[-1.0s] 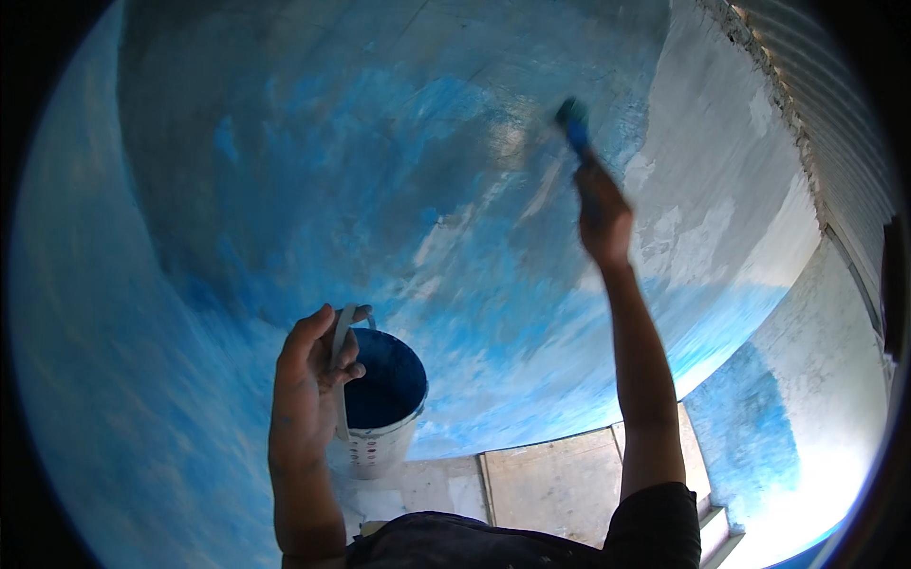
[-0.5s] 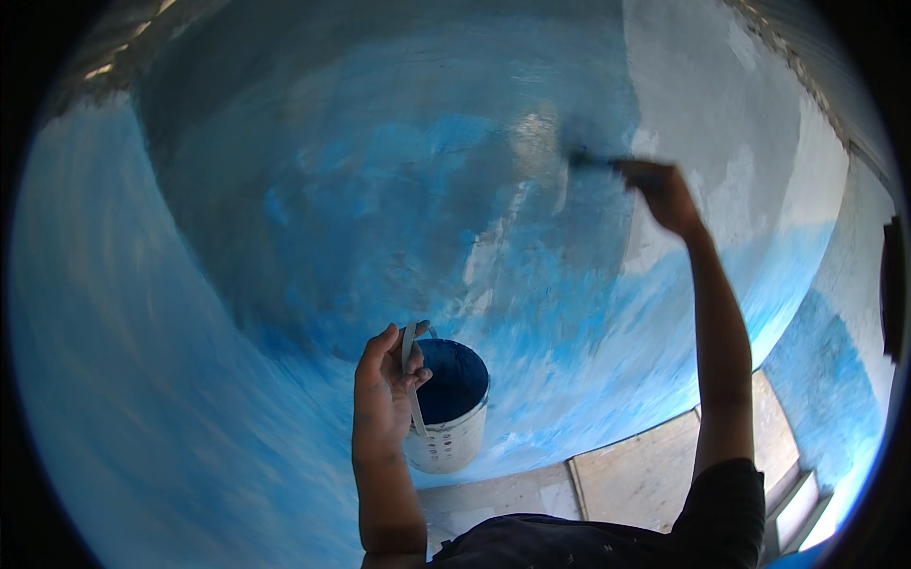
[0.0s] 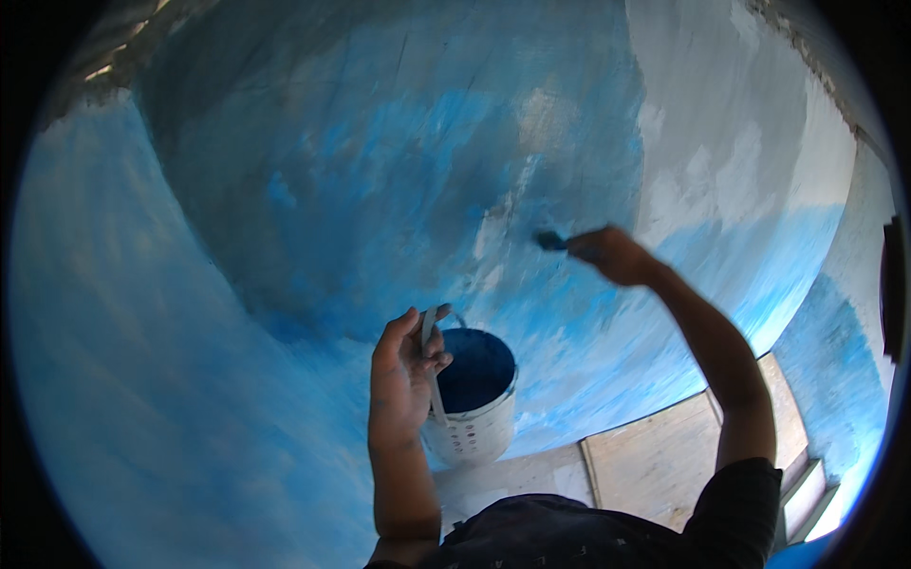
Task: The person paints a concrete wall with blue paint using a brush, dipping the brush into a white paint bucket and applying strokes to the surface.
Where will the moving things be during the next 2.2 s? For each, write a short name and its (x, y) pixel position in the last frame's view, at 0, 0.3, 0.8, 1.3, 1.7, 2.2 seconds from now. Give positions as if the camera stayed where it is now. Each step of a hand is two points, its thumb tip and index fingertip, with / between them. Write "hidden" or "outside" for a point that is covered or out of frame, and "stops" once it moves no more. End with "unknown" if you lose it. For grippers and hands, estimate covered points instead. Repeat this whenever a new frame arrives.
paint brush with blue handle: (561, 243) (603, 95) (544, 123) (486, 280) (591, 73) (508, 246)
left hand: (404, 308)/(445, 312) (400, 310)/(439, 314) (406, 309)/(436, 318) (405, 315)/(428, 326) (402, 322)/(424, 333) (398, 318)/(420, 327)
right hand: (577, 247)/(565, 242) (618, 138)/(607, 120) (570, 171)/(562, 150) (501, 294)/(495, 279) (602, 111)/(593, 101) (531, 248)/(513, 245)

